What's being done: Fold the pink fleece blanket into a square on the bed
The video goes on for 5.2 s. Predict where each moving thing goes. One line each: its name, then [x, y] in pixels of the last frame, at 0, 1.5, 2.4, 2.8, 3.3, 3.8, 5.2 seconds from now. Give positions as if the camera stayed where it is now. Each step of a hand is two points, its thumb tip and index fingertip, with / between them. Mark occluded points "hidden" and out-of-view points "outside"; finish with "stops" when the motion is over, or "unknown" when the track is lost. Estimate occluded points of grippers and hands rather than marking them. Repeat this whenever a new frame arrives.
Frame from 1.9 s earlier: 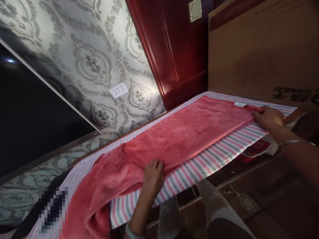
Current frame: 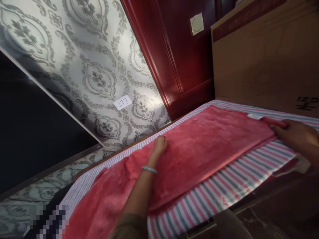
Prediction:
pink fleece blanket: [174, 159] [184, 152] [172, 153] [170, 156] [174, 153] [172, 152] [171, 152]
left hand: [165, 140]/[166, 141] [172, 127]/[171, 128] [205, 173]/[204, 173] [206, 178]/[207, 178] [207, 176]/[211, 166] [209, 174]/[212, 172] [215, 151]/[214, 145]
right hand: [269, 125]/[275, 129] [271, 125]/[278, 129] [272, 124]/[276, 127] [272, 124]/[277, 123] [276, 121]/[277, 121] [279, 122]/[280, 119] [222, 119]/[226, 121]

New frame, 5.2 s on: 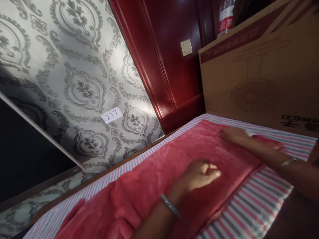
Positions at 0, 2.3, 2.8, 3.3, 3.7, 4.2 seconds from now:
pink fleece blanket: [167, 173] [170, 176] [172, 178] [163, 182] [135, 210] [135, 207]
left hand: [219, 175]/[216, 165] [238, 188]/[236, 171] [239, 186]/[241, 179] [204, 179]/[192, 163] [159, 157]/[166, 159] [164, 160]/[160, 158]
right hand: [218, 134]/[221, 136] [256, 136]/[264, 143] [257, 139]/[264, 145] [250, 133]/[245, 134] [189, 168]/[180, 166] [202, 215]/[182, 199]

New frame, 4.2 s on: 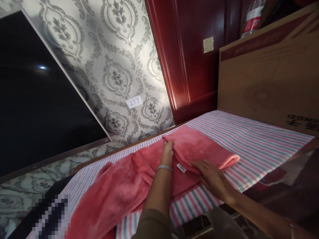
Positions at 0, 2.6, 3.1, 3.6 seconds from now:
pink fleece blanket: [152, 166] [197, 151] [195, 150] [184, 163]
left hand: [175, 140]/[172, 138] [195, 128]/[192, 124] [151, 146]/[149, 145] [126, 181]/[123, 188]
right hand: [202, 173]/[188, 162] [269, 124]/[269, 132] unknown

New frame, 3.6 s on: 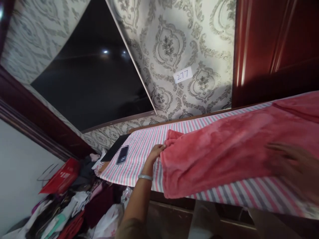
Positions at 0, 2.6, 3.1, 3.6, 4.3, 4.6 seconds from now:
pink fleece blanket: [242, 146] [242, 153] [242, 147] [255, 146] [232, 156] [223, 150]
left hand: [167, 145]/[165, 150] [198, 127]/[186, 132] [183, 142]/[179, 130] [204, 154]/[202, 154] [165, 163]/[167, 164] [167, 177]/[169, 175]
right hand: [262, 153]/[255, 148] [190, 124]/[185, 105] [204, 110]/[205, 107] [222, 98]/[221, 94] [184, 117]/[184, 115] [189, 183]/[183, 170]

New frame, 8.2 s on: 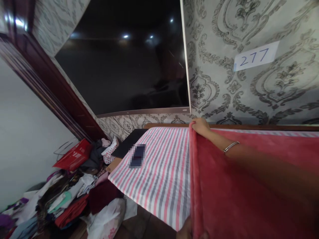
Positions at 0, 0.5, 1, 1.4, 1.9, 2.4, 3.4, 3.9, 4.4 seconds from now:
pink fleece blanket: [264, 186] [272, 163] [305, 170] outside hidden hidden outside outside outside
right hand: [192, 125]/[189, 127] [186, 129]/[188, 130] [201, 142]/[194, 136] outside outside outside unknown

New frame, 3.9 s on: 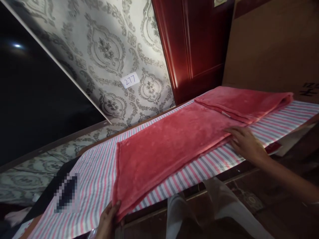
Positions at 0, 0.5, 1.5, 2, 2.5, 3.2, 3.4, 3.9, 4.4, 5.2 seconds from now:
pink fleece blanket: [192, 129] [197, 129] [190, 130] [189, 129] [192, 129] [186, 126] [186, 126] [196, 123] [195, 126] [193, 129]
left hand: [124, 199]/[120, 201] [122, 192]/[123, 194] [122, 143]/[122, 147] [122, 140]/[119, 141] unknown
right hand: [229, 138]/[223, 132] [227, 139]/[221, 135] [209, 147]/[203, 141] [209, 146]/[202, 138] [208, 146]/[202, 138] [198, 145]/[194, 135] [199, 144]/[194, 136] [182, 144]/[178, 135] [184, 145]/[180, 135] [171, 154]/[167, 144]

